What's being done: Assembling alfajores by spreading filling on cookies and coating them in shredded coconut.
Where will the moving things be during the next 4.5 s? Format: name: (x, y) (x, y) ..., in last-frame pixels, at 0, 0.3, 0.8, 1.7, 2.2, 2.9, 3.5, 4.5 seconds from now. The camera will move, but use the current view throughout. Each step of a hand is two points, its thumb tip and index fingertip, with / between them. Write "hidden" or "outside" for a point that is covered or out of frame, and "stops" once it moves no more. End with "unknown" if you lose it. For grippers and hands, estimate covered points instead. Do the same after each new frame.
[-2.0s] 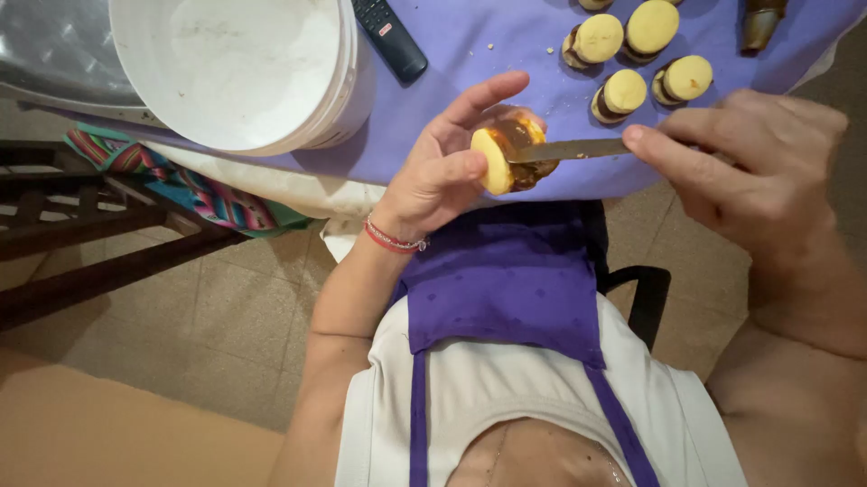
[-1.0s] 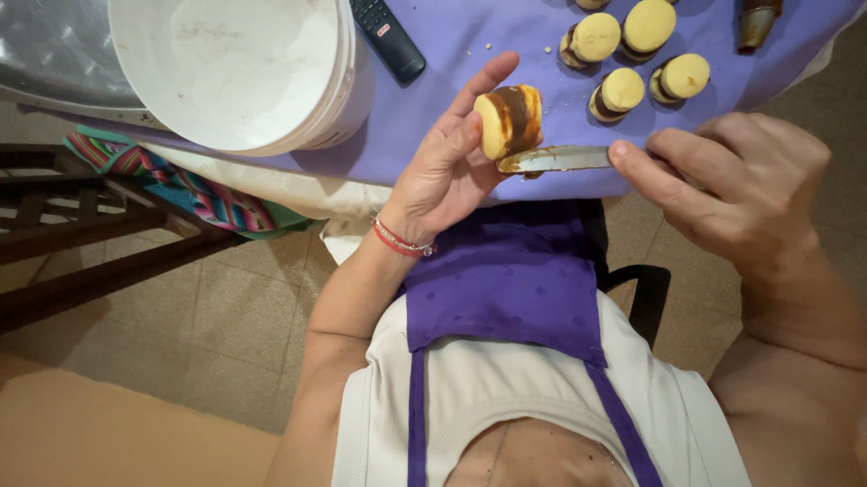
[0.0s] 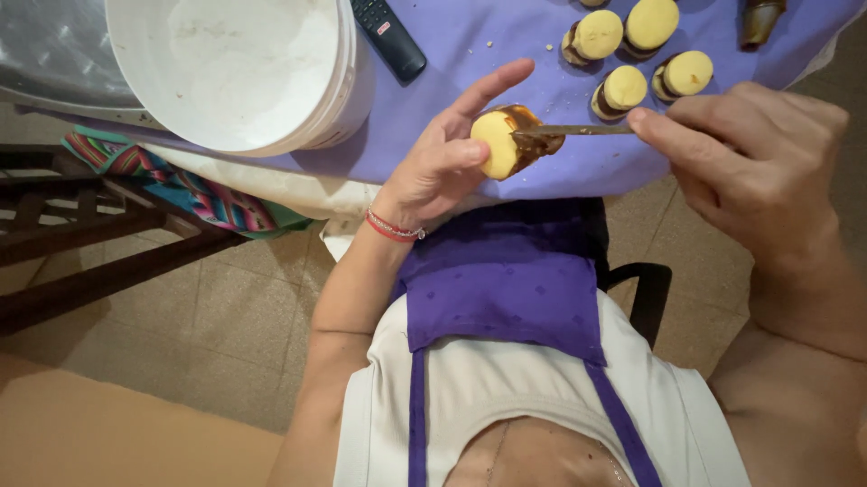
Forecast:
table knife: (620, 130) (617, 138) (616, 137) (619, 129) (629, 129) (626, 156) (620, 177) (623, 170)
alfajor sandwich cookie: (511, 141) (510, 134) (504, 113) (521, 148) (525, 157) (528, 189) (524, 218) (499, 134)
left hand: (486, 152)/(521, 76) (482, 139)/(516, 70) (477, 119)/(501, 59) (480, 136)/(539, 85) (479, 153)/(554, 72) (479, 189)/(577, 102) (475, 222)/(589, 123) (486, 176)/(477, 80)
right hand: (663, 126)/(636, 122) (658, 141)/(632, 135) (650, 135)/(627, 132) (661, 135)/(635, 134) (681, 132)/(650, 138) (675, 147)/(639, 154) (671, 176)/(641, 177) (670, 176)/(632, 170)

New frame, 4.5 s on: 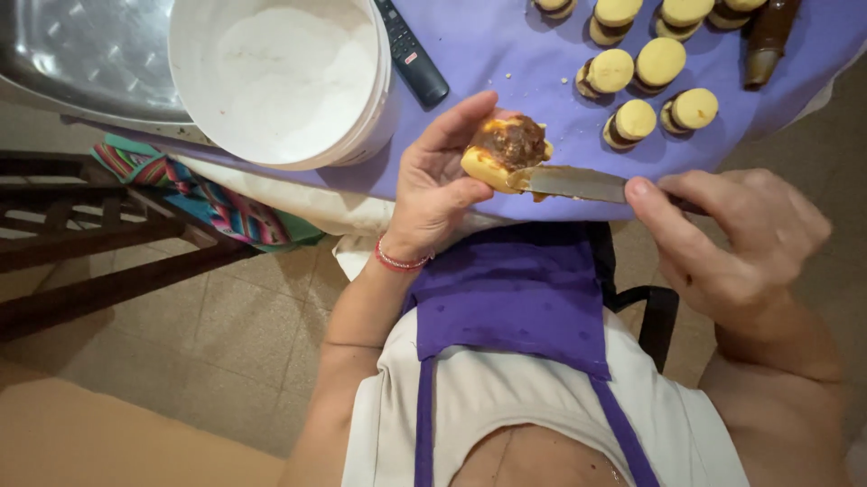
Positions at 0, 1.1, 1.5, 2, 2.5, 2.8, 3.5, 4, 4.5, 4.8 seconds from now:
table knife: (619, 189) (608, 194) (620, 197) (584, 182) (575, 178) (615, 178) (604, 152) (610, 135) (678, 117) (691, 106)
alfajor sandwich cookie: (505, 153) (497, 155) (483, 152) (478, 149) (476, 125) (477, 149) (482, 195) (470, 181) (242, 94) (260, 50)
left hand: (492, 191)/(487, 103) (458, 183)/(499, 102) (448, 177)/(471, 84) (462, 188)/(438, 100) (436, 150)/(464, 80) (433, 156)/(490, 119) (437, 203)/(515, 82) (426, 197)/(487, 72) (216, 133)/outside (270, 54)/(229, 11)
right hand: (663, 197)/(628, 189) (650, 211)/(618, 193) (665, 208)/(635, 194) (628, 195)/(599, 179) (613, 187)/(581, 176) (653, 172)/(636, 179) (659, 145)/(619, 145) (676, 132)/(646, 122) (717, 122)/(703, 114) (726, 120)/(713, 105)

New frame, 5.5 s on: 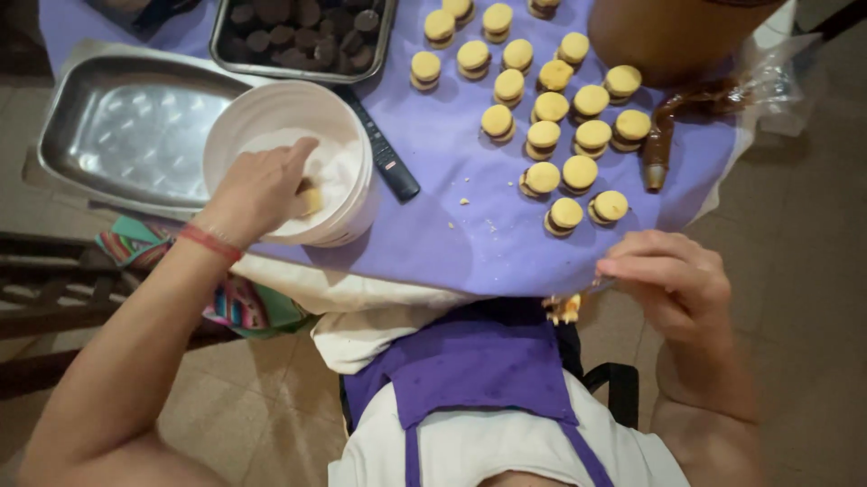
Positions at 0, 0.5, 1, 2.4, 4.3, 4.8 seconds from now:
table knife: (591, 288) (601, 296) (609, 225) (593, 316) (691, 148) (634, 165)
alfajor sandwich cookie: (306, 199) (302, 200) (303, 185) (340, 207) hidden hidden
left hand: (311, 189)/(313, 143) (295, 206)/(303, 161) (304, 193)/(310, 144) (322, 193)/(338, 160) unknown
right hand: (613, 269)/(607, 260) (619, 280)/(619, 270) (627, 234)/(617, 221) (601, 311)/(594, 304) (704, 145)/(694, 163) (650, 185)/(638, 178)

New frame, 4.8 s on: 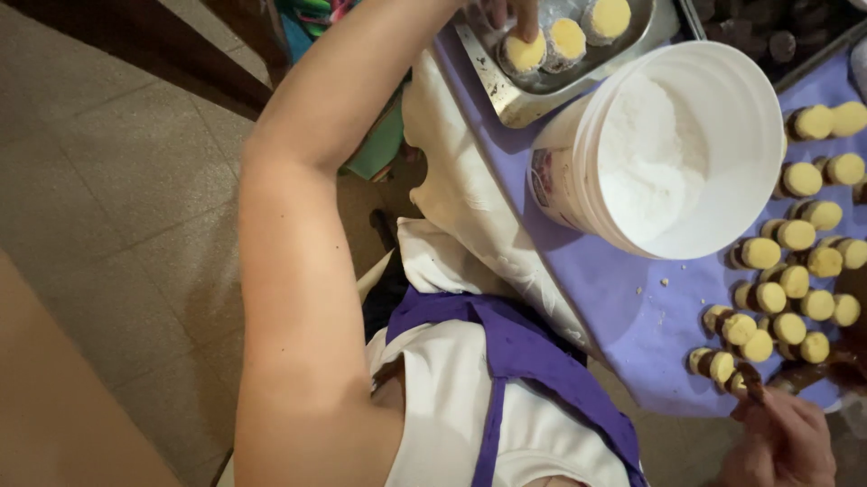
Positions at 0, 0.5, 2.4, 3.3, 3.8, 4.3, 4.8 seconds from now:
table knife: (756, 390) (714, 422) hidden (686, 436) (686, 419) (701, 404) (706, 412)
alfajor sandwich cookie: (732, 326) (732, 326) hidden (712, 331) (741, 360) (724, 369) (726, 363)
right hand: (751, 413)/(749, 400) (718, 441)/(724, 432) outside/(648, 475) (683, 444)/(695, 436) (682, 434)/(700, 424) (697, 419)/(716, 418) (700, 434)/(724, 422)

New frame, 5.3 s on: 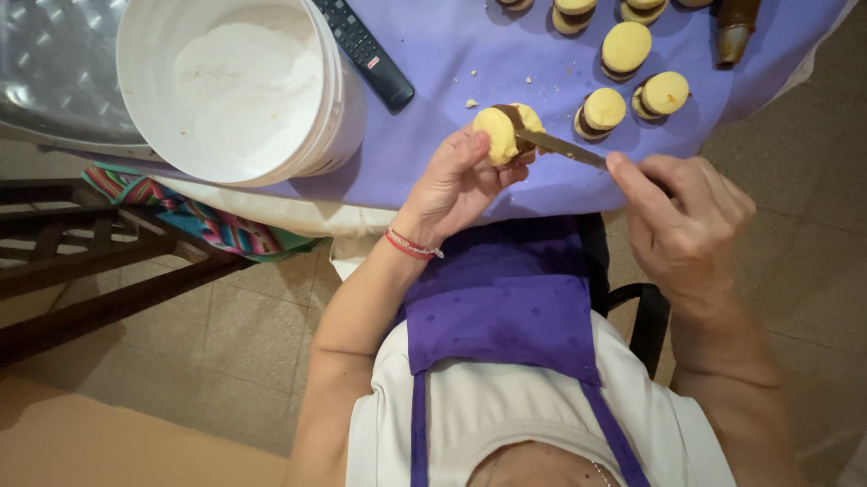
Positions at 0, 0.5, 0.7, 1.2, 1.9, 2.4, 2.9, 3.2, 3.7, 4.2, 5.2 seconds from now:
table knife: (596, 161) (599, 163) (618, 165) (595, 161) (608, 168) (603, 158) (596, 170) (576, 186) (584, 162) (575, 177) (569, 183)
alfajor sandwich cookie: (507, 134) (519, 148) (517, 150) (500, 140) (508, 172) (502, 167) (488, 170) (481, 175) (477, 185) (475, 179) (477, 161)
left hand: (481, 133)/(518, 117) (482, 150)/(534, 128) (480, 149)/(532, 121) (466, 144)/(509, 96) (471, 178)/(535, 111) (473, 176)/(511, 102) (467, 186)/(503, 116) (450, 187)/(498, 109) (443, 202)/(489, 109) (448, 188)/(488, 121) (438, 172)/(486, 102)
right hand: (633, 179)/(609, 157) (616, 171)/(612, 166) (634, 166)/(627, 165) (617, 165)/(603, 153) (620, 169)/(615, 170) (630, 163)/(615, 152) (615, 171)/(602, 164) (591, 177)/(580, 183) (619, 153)/(599, 153) (599, 171)/(580, 174) (590, 176)/(577, 180)

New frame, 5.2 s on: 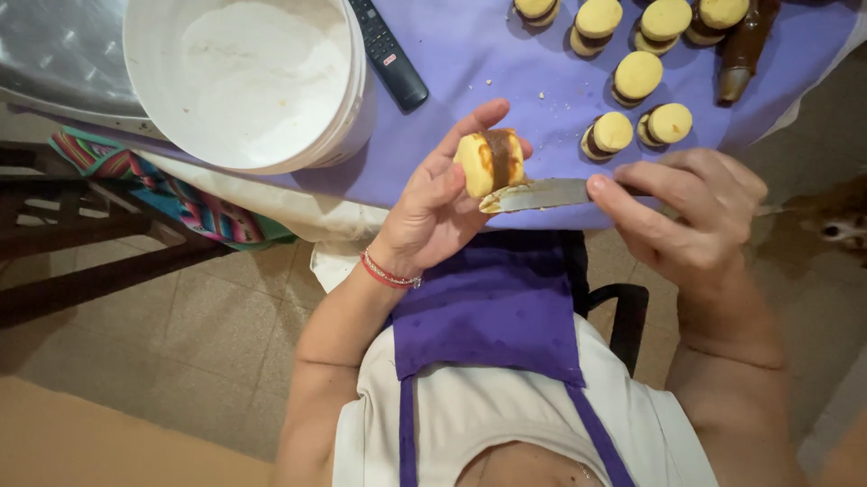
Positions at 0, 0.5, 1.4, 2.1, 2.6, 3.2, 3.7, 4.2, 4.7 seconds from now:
table knife: (580, 191) (588, 182) (594, 170) (606, 165) (584, 166) (577, 173) (585, 177) (583, 175) (578, 190)
alfajor sandwich cookie: (490, 162) (498, 182) (496, 159) (496, 178) (492, 150) (489, 164) (501, 180) (497, 179) (494, 169)
left hand: (455, 169)/(502, 106) (463, 186)/(512, 123) (463, 157)/(504, 106) (461, 179)/(509, 118) (459, 153)/(489, 103) (460, 167)/(492, 108) (474, 177)/(510, 119) (474, 179)/(506, 124) (462, 169)/(493, 120)
right hand: (599, 186)/(588, 188) (609, 175)/(600, 180) (620, 165)/(605, 167) (624, 165)/(615, 165) (605, 170)/(587, 161) (600, 177)/(584, 165) (608, 180)/(593, 170) (602, 178)/(594, 169) (593, 189)/(582, 186)

